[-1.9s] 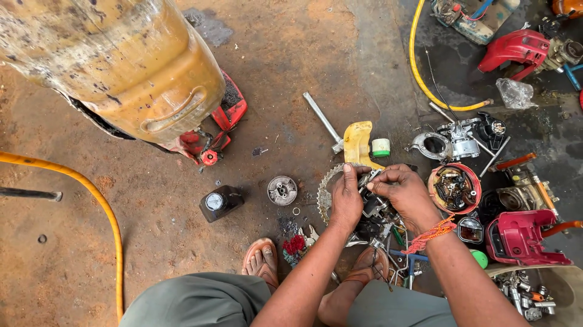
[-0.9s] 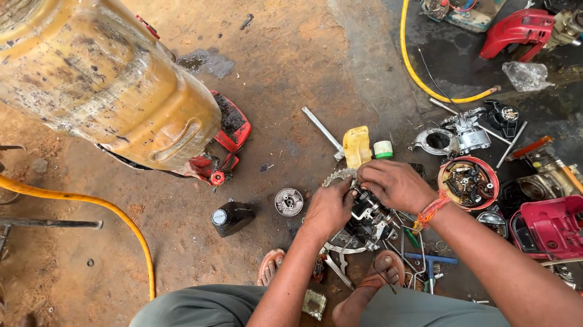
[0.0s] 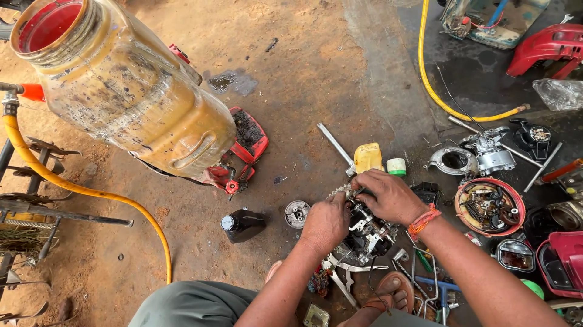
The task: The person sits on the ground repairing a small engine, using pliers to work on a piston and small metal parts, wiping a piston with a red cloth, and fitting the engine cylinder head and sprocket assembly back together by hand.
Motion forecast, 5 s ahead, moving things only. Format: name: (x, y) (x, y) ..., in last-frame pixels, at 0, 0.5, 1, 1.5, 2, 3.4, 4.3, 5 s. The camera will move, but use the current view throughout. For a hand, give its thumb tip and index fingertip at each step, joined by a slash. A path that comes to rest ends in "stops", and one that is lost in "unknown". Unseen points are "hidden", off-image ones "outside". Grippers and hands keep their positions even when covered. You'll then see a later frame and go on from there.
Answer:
small pale grease jar: hidden hidden hidden hidden (512, 284) (512, 284) hidden (495, 247)
green jar lid: (533, 289) (533, 289) (533, 289) (533, 289) (533, 289) (533, 289) hidden (515, 249)
left hand: (348, 207)/(341, 202) (339, 199)/(339, 196) (335, 196)/(343, 194) (350, 188)/(349, 192) (363, 187)/(367, 192) (277, 219)/(273, 198) (404, 263)/(380, 208) (414, 289)/(402, 233)
right hand: (359, 198)/(359, 186) (358, 200)/(352, 192) (351, 204)/(347, 198) (397, 177)/(390, 167) (394, 245)/(390, 255) (528, 285)/(535, 257) (511, 273)/(508, 265) (500, 261)/(509, 237)

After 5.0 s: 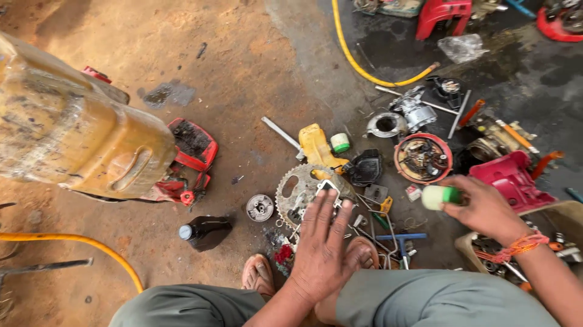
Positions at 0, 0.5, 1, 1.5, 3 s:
small pale grease jar: (434, 197) (357, 250) (360, 257) (363, 263) (355, 230)
green jar lid: (451, 195) (373, 256) (360, 249) (372, 271) (374, 229)
left hand: (367, 250)/(345, 201) (376, 265)/(360, 222) (367, 261)/(356, 229) (380, 296)/(375, 257) (362, 248)/(344, 212)
right hand: (442, 209)/(445, 187) (381, 275)/(370, 237) (354, 254)/(369, 231) (362, 280)/(374, 250) (383, 248)/(382, 198)

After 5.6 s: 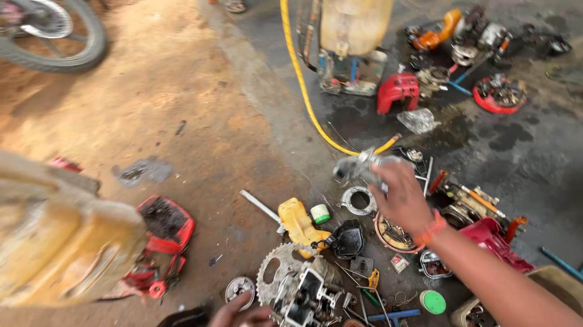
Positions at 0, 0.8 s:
silver crankcase cover: (366, 168) outside
left hand: (245, 323)/(257, 293) outside
right hand: (370, 191)/(375, 169) outside

